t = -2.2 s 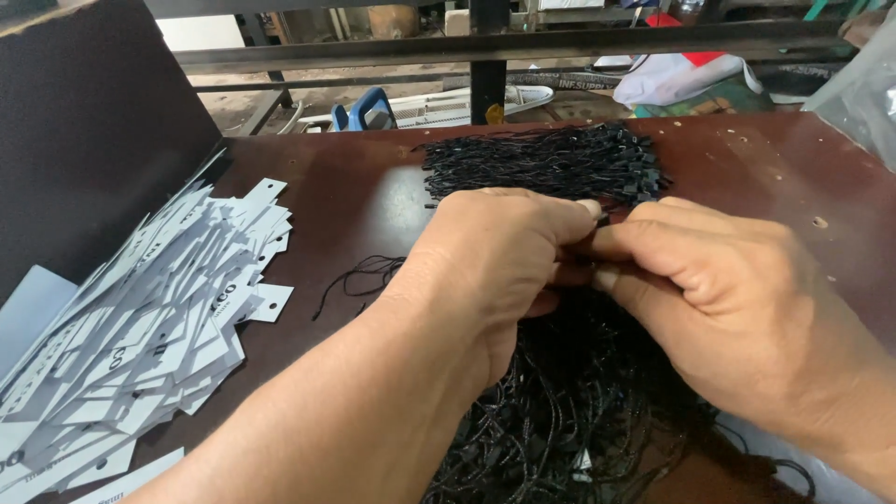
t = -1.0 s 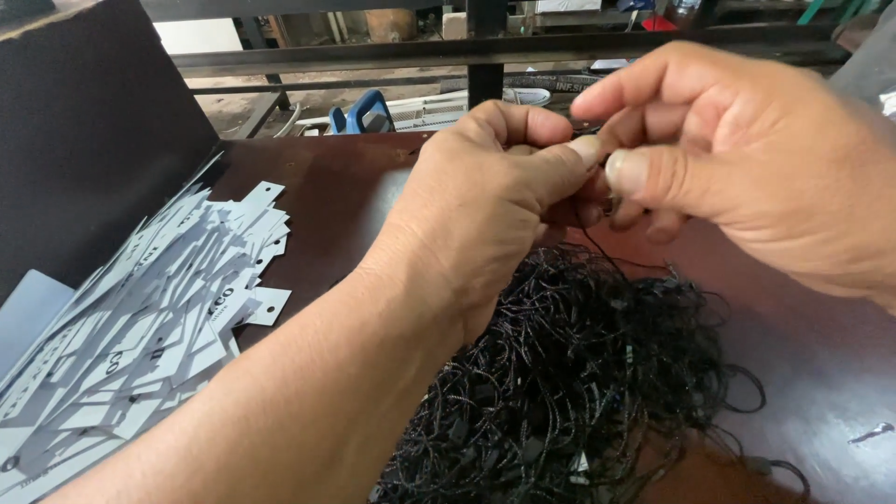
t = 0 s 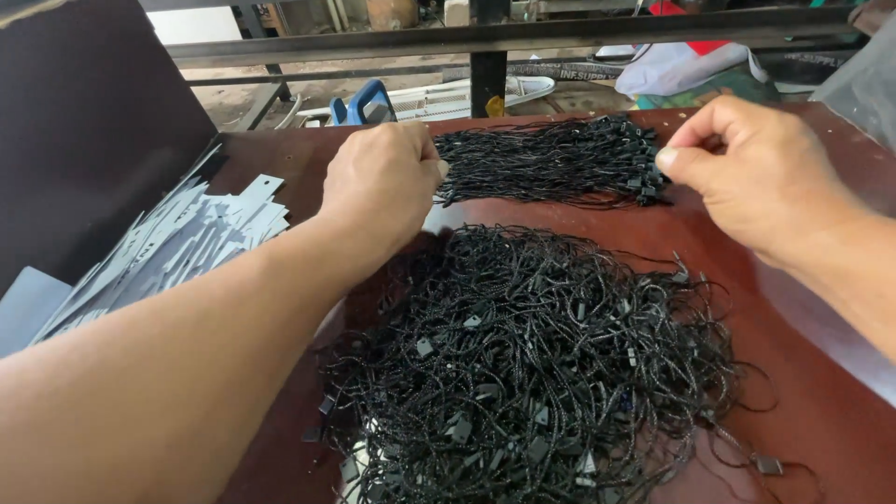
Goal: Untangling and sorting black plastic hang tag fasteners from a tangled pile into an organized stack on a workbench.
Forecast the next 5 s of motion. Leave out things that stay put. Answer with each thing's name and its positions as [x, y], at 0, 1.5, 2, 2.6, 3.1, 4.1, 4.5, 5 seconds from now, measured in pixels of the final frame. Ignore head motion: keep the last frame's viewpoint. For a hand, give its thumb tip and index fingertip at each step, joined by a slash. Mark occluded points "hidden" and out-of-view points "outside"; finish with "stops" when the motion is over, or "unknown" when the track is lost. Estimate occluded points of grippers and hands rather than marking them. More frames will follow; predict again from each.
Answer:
black hang tag string fastener: hidden hidden [642, 255] [649, 264] [655, 243] [652, 228] [698, 106] [561, 148]
left hand: [428, 166]/[429, 185] [554, 281]/[532, 262] [549, 279]/[530, 264] [550, 278]/[531, 263] [571, 267]/[536, 250] [631, 247]/[621, 169] [593, 191]/[597, 219] [428, 168]/[433, 186]
right hand: [664, 156]/[675, 159] [716, 232]/[696, 219] [680, 280]/[669, 263] [680, 256]/[684, 271] [681, 222]/[669, 219] [671, 220]/[652, 203] [799, 23]/[781, 27] [682, 139]/[678, 133]

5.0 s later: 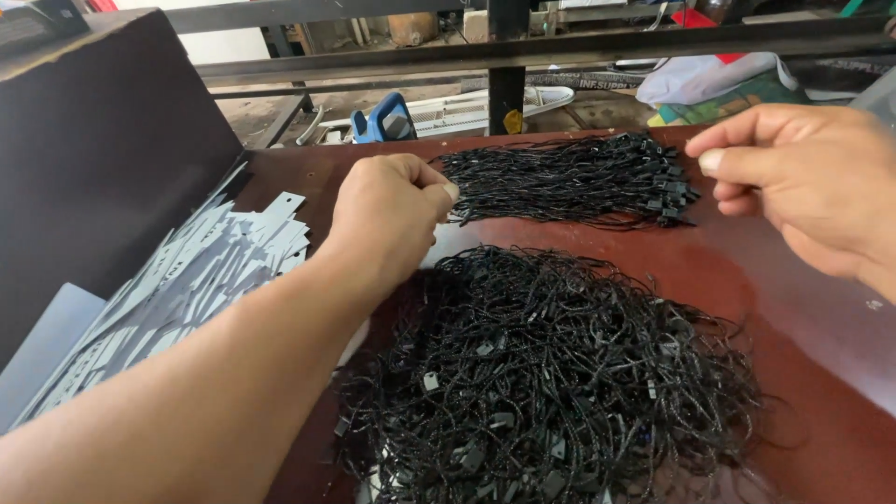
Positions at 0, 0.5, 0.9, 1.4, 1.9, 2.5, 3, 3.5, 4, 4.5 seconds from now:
black hang tag string fastener: hidden hidden hidden hidden [732, 287] [692, 267] [637, 258] [644, 227] [690, 164] [703, 106]
left hand: [444, 195]/[448, 214] [454, 189]/[459, 201] [452, 192]/[459, 202] [551, 253]/[554, 264] [569, 264]/[567, 275] [681, 243]/[663, 264] [610, 209]/[610, 238] [604, 234]/[608, 262] [653, 217]/[648, 244] [605, 198]/[591, 209]
right hand: [703, 165]/[698, 159] [679, 172]/[677, 169] [684, 171]/[673, 165] [711, 374]/[690, 343] [750, 248]/[725, 256] [696, 231]/[676, 215] [683, 255]/[654, 246] [672, 195]/[664, 201] [734, 112]/[730, 122] [835, 33]/[819, 41]

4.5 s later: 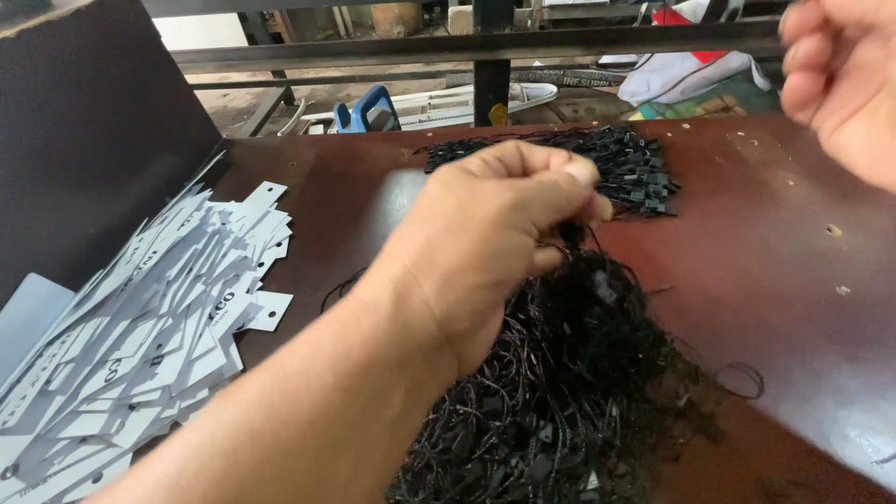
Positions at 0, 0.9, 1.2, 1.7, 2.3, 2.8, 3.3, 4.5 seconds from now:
black hang tag string fastener: [686, 92] [558, 204] [547, 205] [556, 142] [549, 155] hidden hidden hidden
left hand: [593, 179]/[579, 189] [434, 199]/[431, 225] [421, 203]/[414, 216] [450, 148]/[441, 162] [442, 159]/[448, 165] [482, 201]/[488, 196] [536, 267]/[519, 257] [537, 273]/[525, 265]
right hand: [810, 25]/[795, 33] [689, 204]/[682, 199] [671, 208]/[676, 192] [657, 135]/[660, 124] [646, 149]/[634, 142] [668, 227]/[647, 209] [635, 292]/[631, 298] [666, 258]/[643, 253]

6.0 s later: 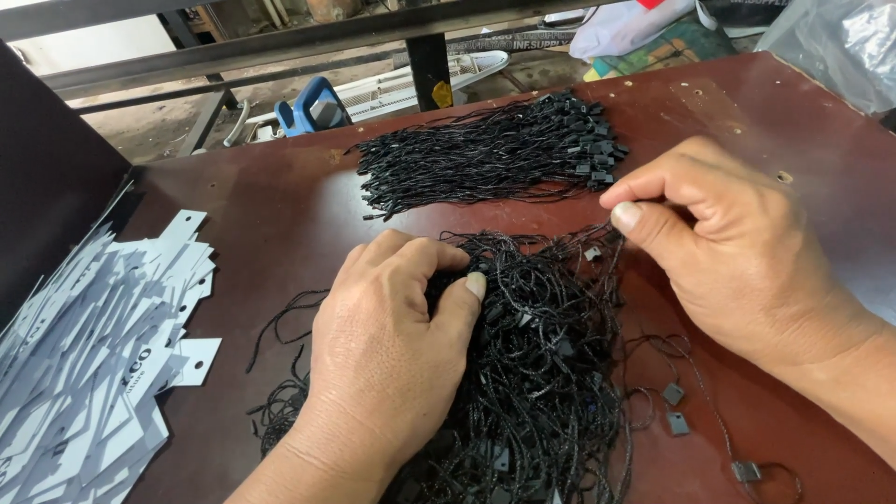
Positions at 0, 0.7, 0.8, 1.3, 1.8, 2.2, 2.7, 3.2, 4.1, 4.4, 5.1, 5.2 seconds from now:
black hang tag string fastener: [595, 235] [608, 230] [614, 223] [621, 149] [581, 140] [497, 193] [490, 207] [493, 193] [488, 202] hidden hidden hidden
black hang tag string fastener: hidden hidden hidden hidden [605, 265] [605, 265] [605, 265] [605, 265] [605, 265] [611, 272] [592, 105] [560, 129]
left hand: [472, 277]/[466, 270] [470, 275]/[463, 269] [467, 269]/[461, 264] [636, 176]/[589, 109] [450, 250]/[457, 276] [356, 202]/[373, 207] [358, 210]/[374, 212] [367, 206]/[374, 213] [338, 199]/[357, 190] [344, 195]/[367, 171] [455, 186]/[447, 213] [417, 182]/[414, 216]
right hand: [622, 207]/[610, 206] [636, 202]/[620, 194] [641, 185]/[632, 169] [626, 83]/[609, 59] [709, 25]/[699, 23] [627, 178]/[617, 164] [608, 184]/[576, 190] [614, 172]/[605, 171] [647, 164]/[621, 161] [636, 271]/[625, 270] [739, 28]/[742, 18] [701, 67]/[708, 60]

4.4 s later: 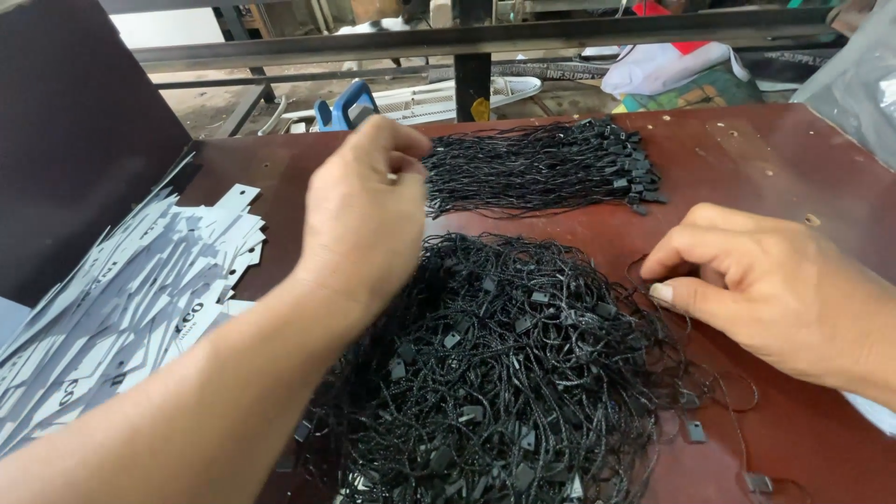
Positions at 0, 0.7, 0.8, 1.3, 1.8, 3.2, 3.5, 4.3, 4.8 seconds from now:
black hang tag string fastener: [640, 284] [645, 125] [611, 143] [539, 214] [536, 204] hidden hidden hidden hidden
black hang tag string fastener: hidden hidden hidden hidden hidden [490, 216] [548, 218] [642, 124] [675, 107]
left hand: [407, 179]/[430, 160] [518, 179]/[511, 200] [479, 173]/[474, 203] [413, 204]/[420, 221] [421, 197]/[420, 211] [474, 186]/[494, 168] [499, 172]/[551, 108] [650, 176]/[638, 146] [526, 184]/[528, 218]
right hand: [665, 284]/[654, 283] [785, 72]/[789, 63] [745, 103]/[753, 97] [655, 203]/[653, 221] [648, 182]/[651, 198] [660, 232]/[646, 202] [536, 237]/[517, 159] outside/[647, 11] unknown

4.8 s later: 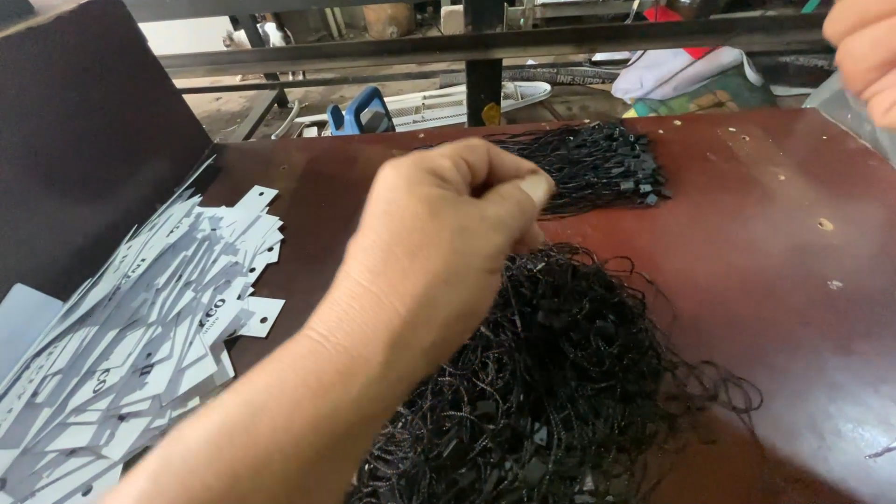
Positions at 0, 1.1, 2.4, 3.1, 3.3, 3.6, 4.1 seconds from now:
black hang tag string fastener: [686, 112] [575, 200] hidden hidden hidden hidden hidden
left hand: [542, 185]/[544, 216] [472, 199]/[482, 210] [438, 233]/[440, 232] [466, 207]/[457, 219] [433, 202]/[426, 239] [424, 223]/[427, 243] [427, 225]/[433, 241]

